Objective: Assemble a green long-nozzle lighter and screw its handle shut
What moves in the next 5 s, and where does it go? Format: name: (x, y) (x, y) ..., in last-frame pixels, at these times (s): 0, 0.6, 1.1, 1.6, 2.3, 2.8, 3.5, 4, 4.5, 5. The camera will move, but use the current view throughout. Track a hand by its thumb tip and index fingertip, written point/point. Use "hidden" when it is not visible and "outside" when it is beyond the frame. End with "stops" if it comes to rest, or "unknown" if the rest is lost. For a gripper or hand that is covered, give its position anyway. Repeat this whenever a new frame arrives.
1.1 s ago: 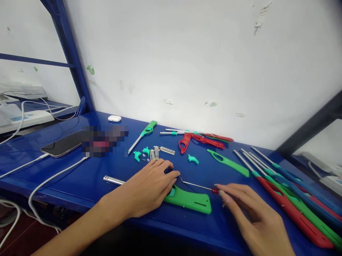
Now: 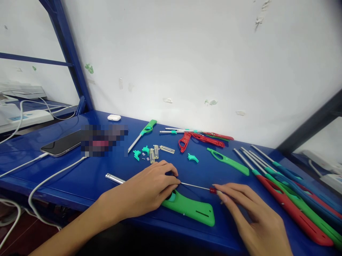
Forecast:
green long-nozzle lighter: (166, 199) (165, 196) (165, 196) (165, 196) (165, 195) (161, 193) (158, 192) stops
small screwdriver with red and clear handle: (211, 189) (211, 189) (215, 188) (231, 185) (234, 184) (235, 186) (235, 187) (241, 187) (264, 194) (262, 204)
tiny silver screw: hidden hidden (177, 172) (186, 171) (199, 170) (199, 174) (201, 179) (205, 176) (218, 185) (221, 206)
left hand: (175, 184)/(181, 190) (171, 180)/(174, 187) (173, 169)/(171, 176) (193, 173)/(187, 187) (203, 200)/(223, 207) (209, 208)/(229, 215) (210, 204)/(222, 214) (208, 206)/(222, 216) (208, 208)/(224, 215) (215, 220)/(223, 217)
right hand: (224, 195)/(215, 190) (225, 195)/(215, 190) (226, 193)/(218, 188) (247, 191)/(244, 187) (250, 188)/(249, 186) (251, 188)/(250, 186) (251, 188)/(251, 184) (260, 188)/(267, 180) (289, 194)/(307, 189) (285, 198)/(288, 191)

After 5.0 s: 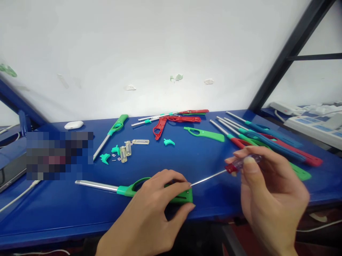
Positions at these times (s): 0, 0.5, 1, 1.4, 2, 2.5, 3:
small screwdriver with red and clear handle: (226, 170) (224, 172) (221, 174) (213, 176) (192, 177) stops
right hand: (244, 158)/(247, 149) (243, 160)/(245, 154) (236, 161)/(236, 155) (226, 166)/(222, 155) (193, 170)/(186, 161) (193, 173)/(196, 165) (194, 175)/(201, 169)

